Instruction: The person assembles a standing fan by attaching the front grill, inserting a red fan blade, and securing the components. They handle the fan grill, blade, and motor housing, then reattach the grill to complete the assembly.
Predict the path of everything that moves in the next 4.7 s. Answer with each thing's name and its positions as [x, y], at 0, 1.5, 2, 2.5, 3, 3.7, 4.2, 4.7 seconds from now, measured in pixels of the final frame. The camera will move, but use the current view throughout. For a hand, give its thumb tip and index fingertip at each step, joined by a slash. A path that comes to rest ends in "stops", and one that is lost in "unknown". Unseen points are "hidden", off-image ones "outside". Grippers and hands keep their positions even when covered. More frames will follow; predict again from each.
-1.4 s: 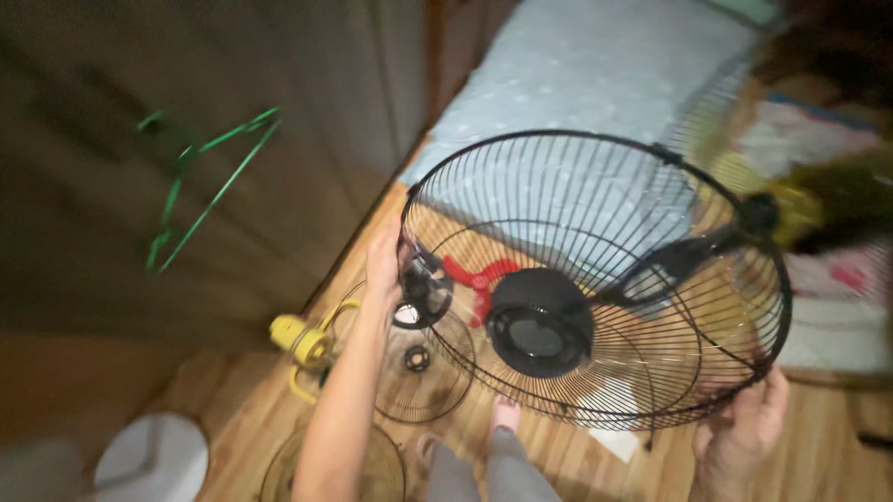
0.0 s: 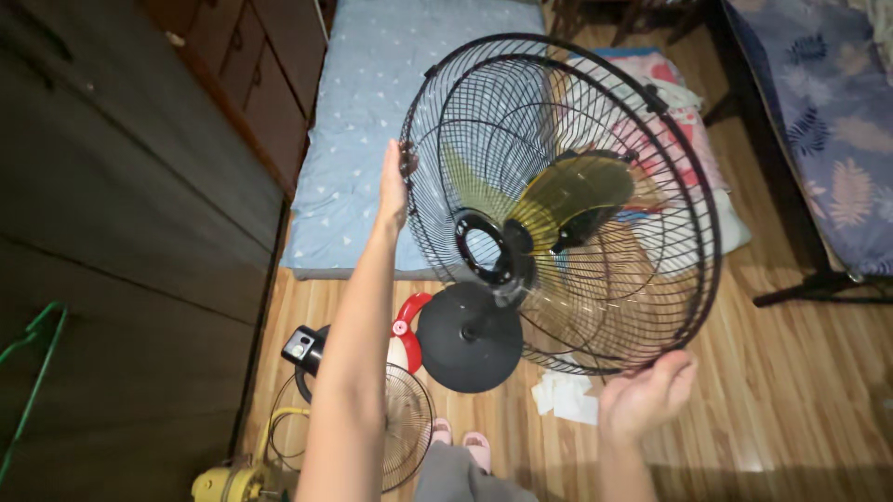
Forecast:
large black front fan grill: [555, 209] [566, 197] [566, 200] [574, 201] stops
left hand: [390, 143]/[410, 142] [381, 220]/[399, 218] [386, 226]/[404, 221] [387, 218]/[403, 214] stops
right hand: [685, 352]/[673, 349] [776, 243]/[757, 248] [773, 240]/[749, 251] [781, 262]/[759, 270] [777, 274]/[755, 278] [766, 269]/[750, 267] [767, 274]/[747, 274] [761, 274]/[744, 275]

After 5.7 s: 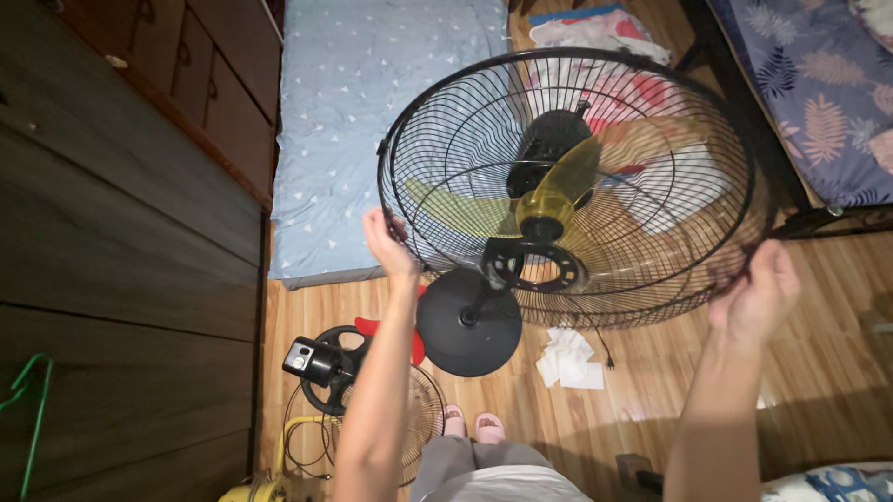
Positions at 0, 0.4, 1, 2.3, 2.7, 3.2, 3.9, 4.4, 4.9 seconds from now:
large black front fan grill: [572, 198] [586, 285] [570, 316] [573, 338] [643, 300] [654, 249] [658, 314] [566, 244] [577, 230]
left hand: [374, 212]/[390, 213] [409, 207]/[411, 230] [465, 214]/[455, 242] [454, 275]/[469, 230] [449, 284]/[470, 291] [456, 304]/[477, 301] [481, 181]/[485, 206] [587, 102]/[572, 82] [498, 173]/[461, 91]
right hand: [768, 252]/[752, 252] [858, 292]/[802, 282] [794, 316]/[787, 314] [736, 345]/[725, 375] [744, 371]/[727, 369] [735, 365]/[714, 383] [778, 367]/[756, 378] [776, 315]/[754, 320] [759, 294]/[731, 313]

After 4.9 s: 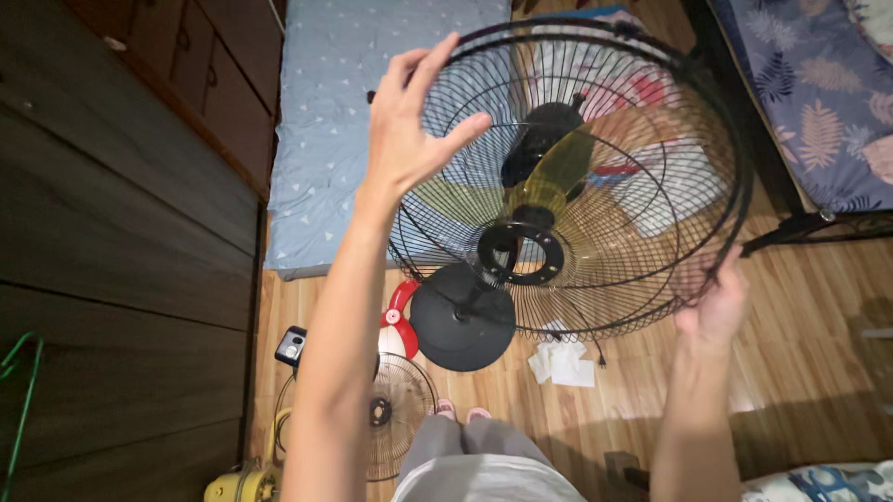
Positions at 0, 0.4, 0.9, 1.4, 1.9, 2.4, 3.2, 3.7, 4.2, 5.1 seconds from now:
large black front fan grill: [565, 188] [565, 180] [563, 179] [567, 174] [581, 173] [582, 177] [572, 176] [563, 173] [557, 172] [570, 171]
left hand: [488, 125]/[450, 40] [487, 119]/[444, 35] [481, 117]/[441, 40] [466, 125]/[432, 57] [401, 120]/[395, 99] [393, 124]/[398, 115] [381, 149]/[374, 127] [377, 146]/[383, 130] [375, 149]/[379, 130] [437, 111]/[417, 72]
right hand: [739, 248]/[712, 268] [749, 238]/[719, 259] [744, 235]/[718, 247] [735, 235]/[733, 240] [748, 239]/[745, 239] [754, 239]/[755, 228] [744, 237]/[770, 227] [746, 234]/[749, 208] [726, 244]/[733, 205] [630, 286]/[584, 275]

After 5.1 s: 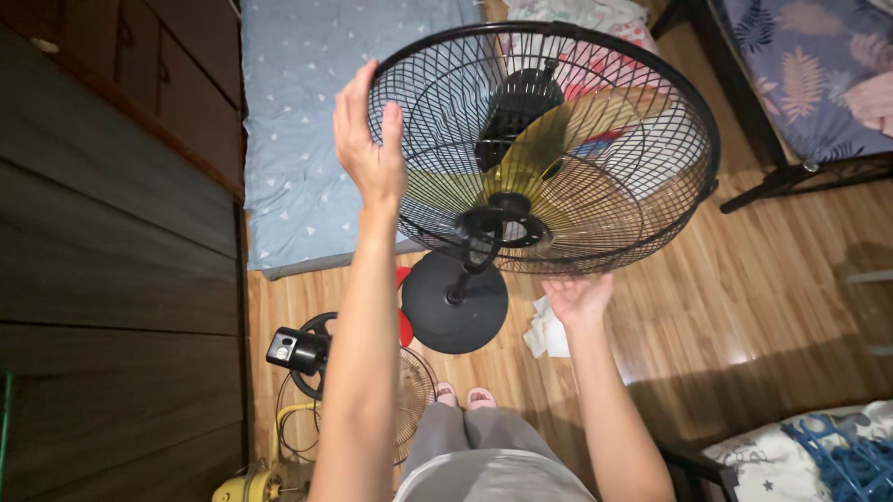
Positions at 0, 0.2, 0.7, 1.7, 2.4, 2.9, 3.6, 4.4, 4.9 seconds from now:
large black front fan grill: [541, 153] [544, 155] [550, 162] [526, 174] [532, 203] [480, 313] hidden hidden hidden
black wire rear fan grill: [388, 406] [388, 406] [388, 406] [388, 406] [388, 406] [388, 406] [388, 406] [388, 406] outside
left hand: [395, 100]/[370, 60] [399, 109]/[375, 74] [406, 118]/[376, 77] [393, 243]/[413, 239] [390, 262]/[407, 259] [388, 381]/[381, 378] outside outside outside
right hand: [612, 265]/[567, 258] [615, 266]/[579, 254] [576, 276]/[569, 262] [630, 137]/[667, 72] [623, 186]/[656, 139] [492, 358]/[508, 339] [409, 440]/[405, 427] [368, 407]/[362, 385] [354, 423]/[346, 420]

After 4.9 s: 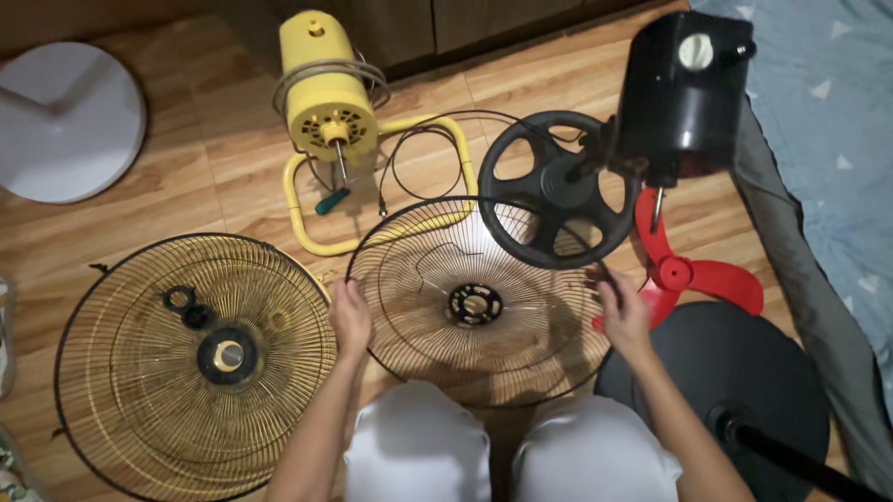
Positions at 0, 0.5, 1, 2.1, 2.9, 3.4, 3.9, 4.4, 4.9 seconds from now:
black wire rear fan grill: [476, 303] [579, 267] [626, 235] [629, 187] [621, 178] [621, 176] [629, 205] [624, 198] [622, 195]
left hand: [352, 280]/[352, 286] [391, 236]/[397, 217] [513, 200]/[508, 190] [543, 192]/[589, 189] [550, 179]/[596, 178] [571, 190]/[602, 178] [592, 217]/[615, 210] [587, 212]/[612, 204] [555, 200]/[582, 197]
right hand: [604, 283]/[601, 268] [722, 295]/[698, 295] [750, 279]/[722, 269] [709, 215]/[712, 210] [605, 253]/[614, 247] [517, 295]/[517, 266] [517, 302]/[522, 275] [602, 220]/[605, 213] [615, 203]/[607, 199]

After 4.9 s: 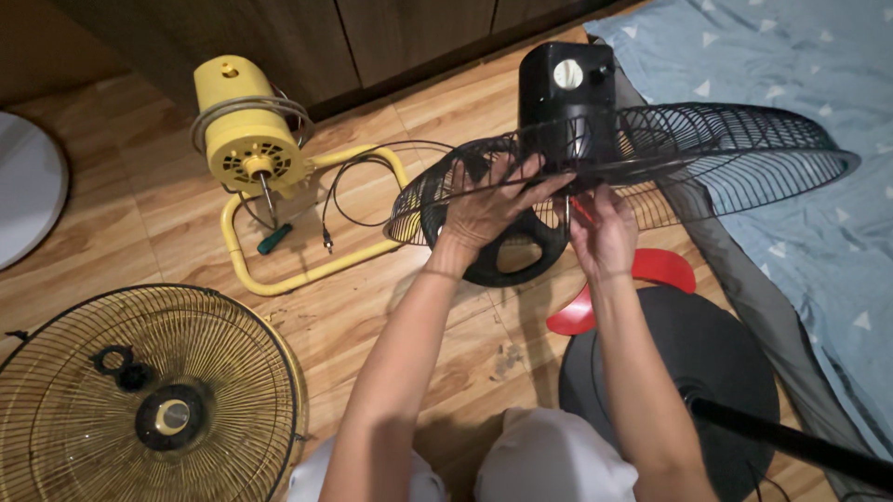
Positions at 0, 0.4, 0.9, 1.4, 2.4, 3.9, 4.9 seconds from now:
black wire rear fan grill: [614, 173] [613, 162] [614, 172] [609, 160] [607, 151] [615, 151] [621, 169]
left hand: [537, 183]/[569, 174] [541, 175]/[569, 164] [534, 174]/[579, 165] [519, 170]/[577, 157] [523, 204]/[523, 193] [538, 179]/[537, 182] [546, 189]/[541, 196]
right hand: [605, 185]/[595, 182] [605, 181]/[588, 181] [532, 245]/[540, 238] [736, 206]/[811, 177] [801, 120]/[782, 118] [827, 128]/[806, 119] unknown

